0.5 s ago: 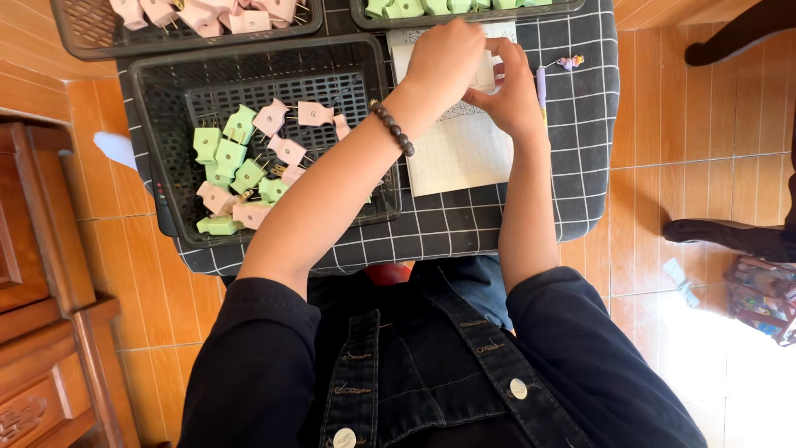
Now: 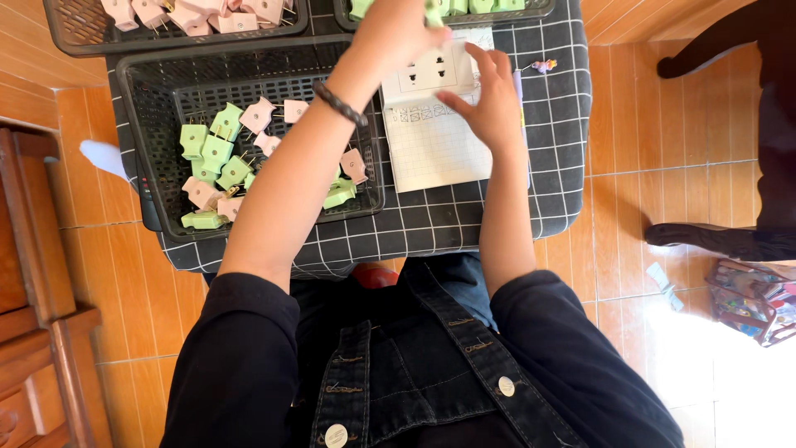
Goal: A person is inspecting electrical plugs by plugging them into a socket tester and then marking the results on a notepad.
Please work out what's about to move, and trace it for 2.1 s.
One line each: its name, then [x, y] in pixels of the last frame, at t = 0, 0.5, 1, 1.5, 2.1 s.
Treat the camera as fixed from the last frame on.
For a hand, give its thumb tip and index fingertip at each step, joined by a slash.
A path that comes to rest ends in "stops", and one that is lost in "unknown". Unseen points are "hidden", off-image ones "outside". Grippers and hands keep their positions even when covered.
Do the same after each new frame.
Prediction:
purple pen with dangling charm: [519, 100] [519, 127] [631, 133] [538, 136] [540, 128]
left hand: [455, 32]/[438, 15] [458, 37]/outside [451, 263]/[463, 250] [452, 248]/[455, 217] [450, 246]/[451, 217]
right hand: [440, 91]/[467, 48] [513, 154]/[526, 153] [577, 107]/[585, 122] [509, 90]/[507, 93] [493, 97]/[502, 114]

